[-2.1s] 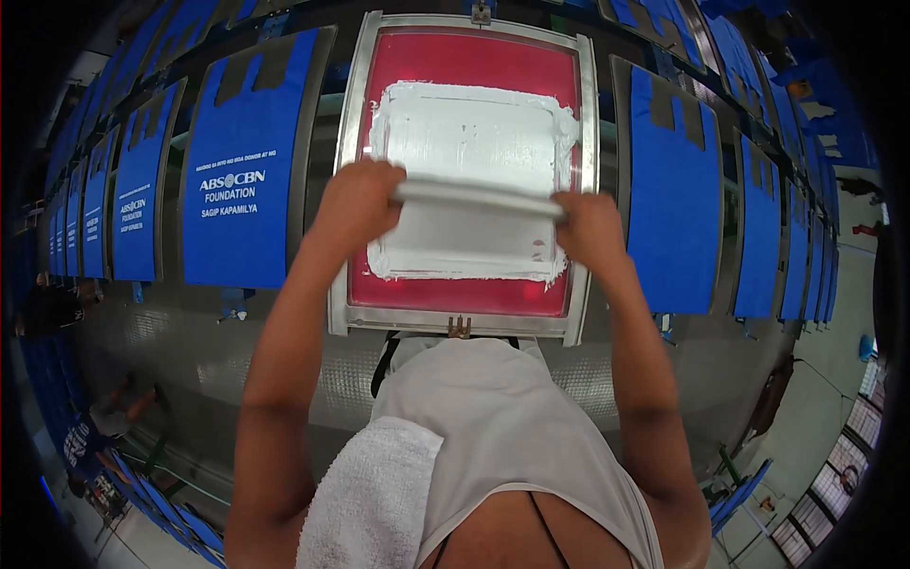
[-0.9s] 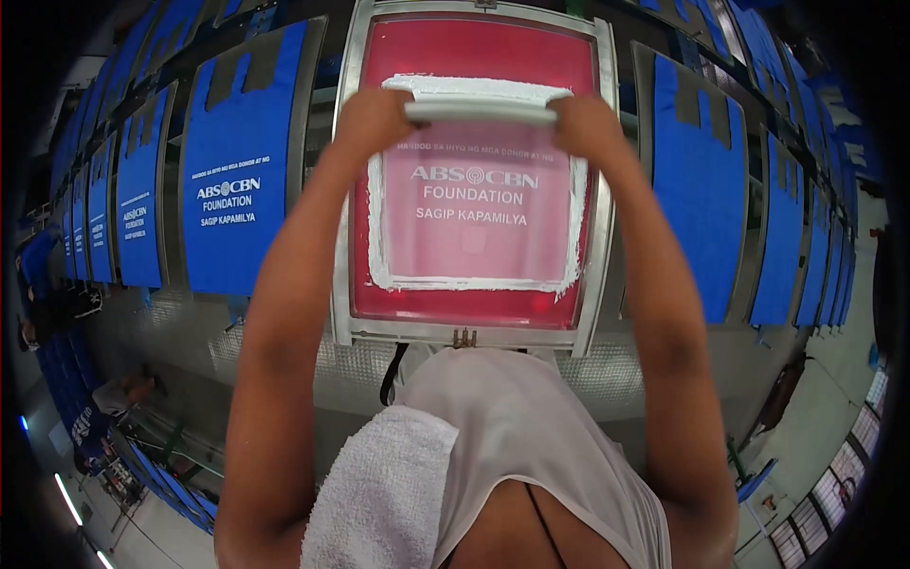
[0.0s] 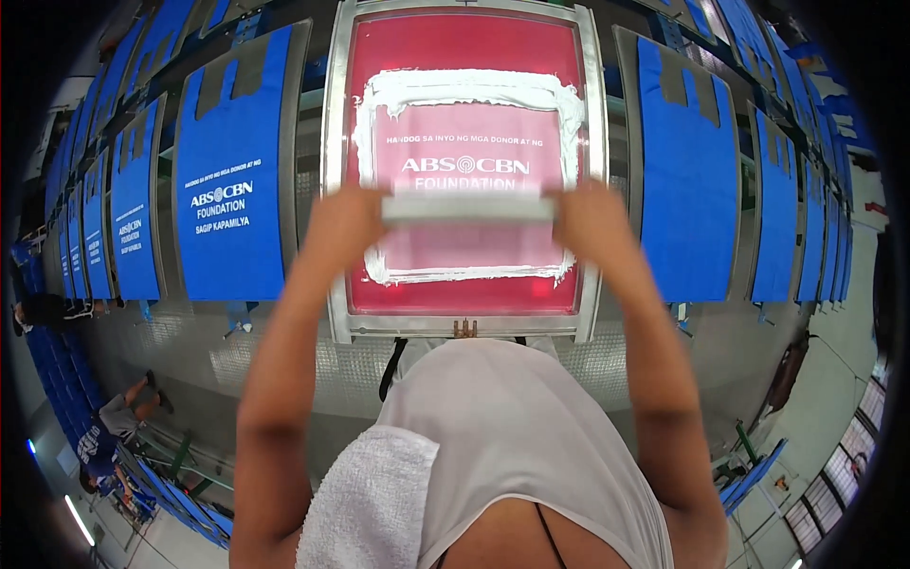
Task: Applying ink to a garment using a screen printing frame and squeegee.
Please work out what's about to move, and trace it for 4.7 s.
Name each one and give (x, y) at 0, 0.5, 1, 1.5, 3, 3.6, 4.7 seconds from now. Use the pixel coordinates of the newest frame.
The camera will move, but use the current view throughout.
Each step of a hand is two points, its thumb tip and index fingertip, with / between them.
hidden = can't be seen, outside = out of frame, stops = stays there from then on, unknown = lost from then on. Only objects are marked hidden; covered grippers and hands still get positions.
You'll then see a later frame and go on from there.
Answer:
metal-handled squeegee: (468, 211) (463, 99) (449, 64) (446, 115) (690, 262) (697, 242) (716, 177)
aluminium screen printing frame with red mesh: (468, 169) (468, 169) (468, 169) (460, 169) (663, 195) (669, 198) (675, 192)
left hand: (393, 220)/(387, 194) (406, 118)/(392, 103) (451, 336)/(445, 342) (475, 356)/(475, 373) (585, 261)/(562, 243) (616, 245)/(590, 230) (680, 185)/(686, 170)
right hand: (566, 223)/(549, 200) (549, 118)/(535, 102) (544, 67)/(526, 48) (531, 133)/(501, 106) (742, 283)/(742, 267) (743, 259)/(741, 245) (744, 203)/(742, 191)

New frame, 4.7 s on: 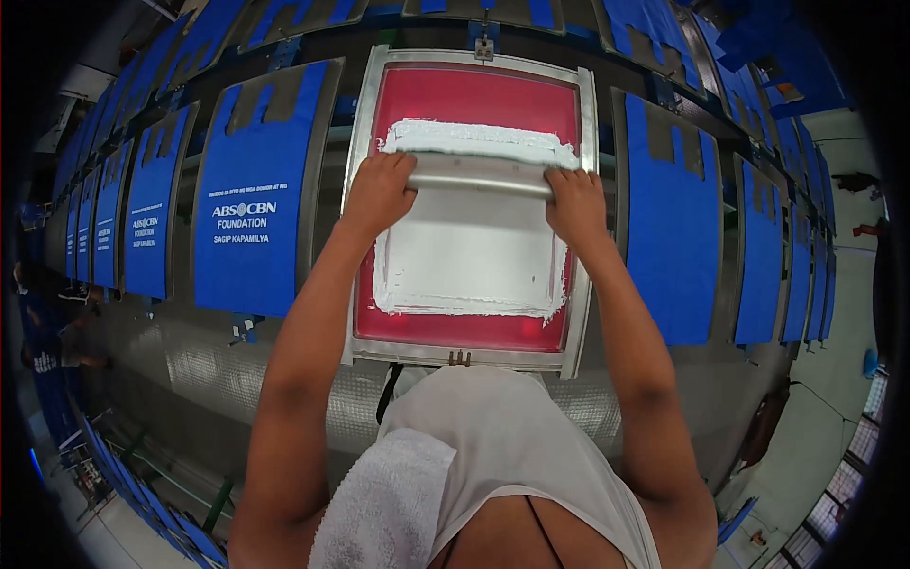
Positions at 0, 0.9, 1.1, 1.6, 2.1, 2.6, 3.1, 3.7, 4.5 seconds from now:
metal-handled squeegee: (481, 176) (472, 270) (478, 150) (471, 263) (472, 319) (478, 142) (468, 118) (460, 165) (477, 279)
left hand: (408, 195)/(412, 176) (405, 282)/(410, 259) (420, 165)/(412, 149) (401, 274)/(407, 253) (395, 318)/(403, 295) (425, 154)/(416, 137) (447, 364)/(435, 366) (471, 387)/(464, 406) (365, 312)/(358, 307)
right hand: (559, 204)/(551, 189) (552, 289)/(539, 266) (553, 172)/(543, 157) (554, 283)/(541, 261) (558, 324)/(543, 302) (557, 163)/(543, 147) (549, 135)/(539, 115) (538, 191)/(515, 163) (552, 294)/(557, 278)

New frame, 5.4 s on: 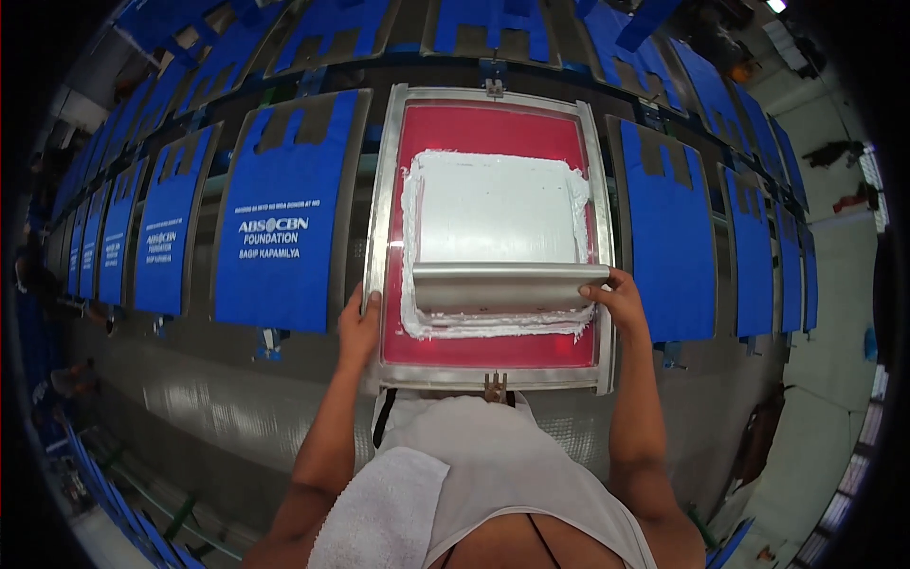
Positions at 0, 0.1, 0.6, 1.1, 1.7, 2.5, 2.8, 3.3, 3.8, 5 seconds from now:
metal-handled squeegee: (509, 286) (511, 282) (505, 276) (509, 302) (498, 198) (498, 334) (498, 174) (496, 254) (499, 344) (476, 151)
left hand: (373, 291)/(365, 280) (376, 290)/(369, 279) (378, 282)/(373, 273) (399, 301)/(373, 278) (437, 213)/(443, 192) (442, 340)/(445, 319) (452, 190)/(439, 176) (436, 265)/(440, 249) (430, 342)/(439, 323) (492, 397)/(492, 408)
right hand: (583, 292)/(585, 277) (584, 289)/(586, 274) (578, 286)/(580, 272) (584, 313)/(584, 295) (567, 220)/(558, 202) (569, 333)/(556, 313) (564, 194)/(554, 180) (569, 268)/(555, 251) (572, 344)/(556, 326) (538, 159)/(521, 142)

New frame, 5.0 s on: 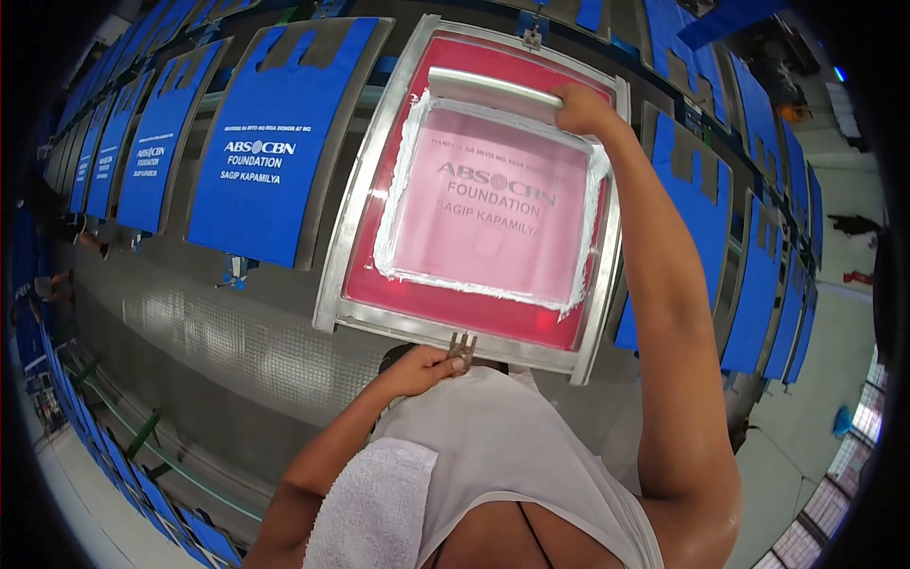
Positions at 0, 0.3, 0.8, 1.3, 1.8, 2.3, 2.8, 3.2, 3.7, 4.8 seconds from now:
metal-handled squeegee: (498, 97) (466, 253) (487, 274) (505, 244) (676, 311) (681, 298) (676, 299) (687, 342) (690, 274) (716, 275)
aluminium screen printing frame with red mesh: (488, 193) (490, 191) (496, 193) (498, 202) (670, 264) (668, 263) (664, 262) (666, 255) stops
left hand: (461, 364)/(459, 375) (464, 357)/(454, 375) (460, 348)/(449, 358) (338, 225)/(341, 227) (599, 294)/(586, 280) (608, 288)/(593, 279) (607, 285)/(589, 272) (653, 339)/(663, 327) (655, 272)/(666, 255) (706, 214)/(712, 216)
right hand: (564, 119)/(549, 98) (541, 276)/(523, 249) (566, 305)/(576, 281) (582, 271)/(583, 257) (720, 336)/(721, 323) (723, 318)/(722, 307) (717, 320)/(717, 307) (712, 360)/(710, 345) (713, 299)/(712, 288) (719, 326)/(723, 310)

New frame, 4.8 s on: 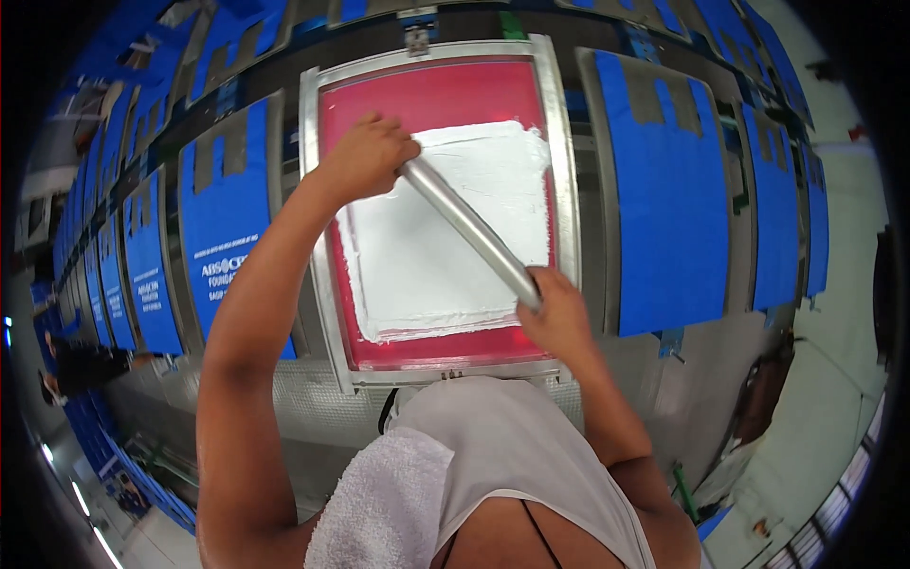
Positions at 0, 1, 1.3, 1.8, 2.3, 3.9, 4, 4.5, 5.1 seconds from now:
metal-handled squeegee: (466, 230) (448, 350) (444, 334) (442, 319) (425, 176) (401, 181) (411, 271) (443, 336) (487, 292)
aluminium screen printing frame with red mesh: (441, 216) (441, 216) (441, 216) (441, 216) (441, 216) (438, 225) (436, 225) (443, 219) (465, 234)
left hand: (397, 160)/(414, 153) (382, 368)/(378, 352) (382, 351)/(379, 331) (366, 323)/(366, 305) (369, 205)/(353, 192) (459, 398)/(461, 414) (459, 396)/(464, 409) (458, 382)/(454, 393) (345, 339)/(340, 327)
right hand: (524, 300)/(532, 270) (541, 356)/(523, 335) (532, 333)/(514, 313) (541, 310)/(524, 288) (521, 184)/(510, 166) (470, 174)/(446, 149) (493, 280)/(466, 253) (532, 336)/(530, 311) (586, 294)/(590, 278)

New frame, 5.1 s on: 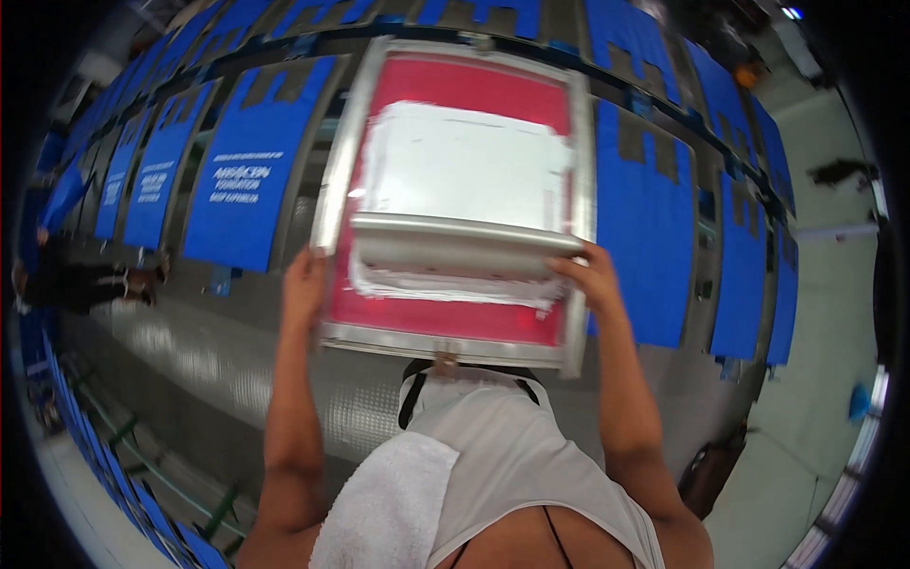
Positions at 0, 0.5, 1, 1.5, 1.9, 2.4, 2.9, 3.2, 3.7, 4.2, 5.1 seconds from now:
metal-handled squeegee: (466, 245) (639, 287) (638, 286) (634, 283) (632, 285) (654, 270) (641, 305) (636, 326) (642, 195) (635, 280) (640, 202)
aluminium screen printing frame with red mesh: (459, 202) (624, 245) (625, 247) (621, 251) (619, 247) (621, 239) stops
left hand: (326, 252)/(324, 247) (536, 279)/(517, 267) (542, 277)/(523, 267) (543, 272)/(522, 262) (547, 277)/(522, 261) (613, 256)/(617, 245) (590, 312)/(598, 291) (589, 338)/(596, 321) (611, 198)/(602, 182) (590, 280)/(600, 263) (609, 199)/(602, 186)
right hand: (553, 263)/(559, 255) (694, 311)/(696, 297) (692, 303)/(692, 291) (687, 300)/(686, 288) (686, 306)/(685, 291) (693, 289)/(688, 274) (687, 320)/(681, 302) (678, 345)/(673, 327) (682, 220)/(674, 206) (678, 302)/(670, 284) (680, 228)/(672, 213)

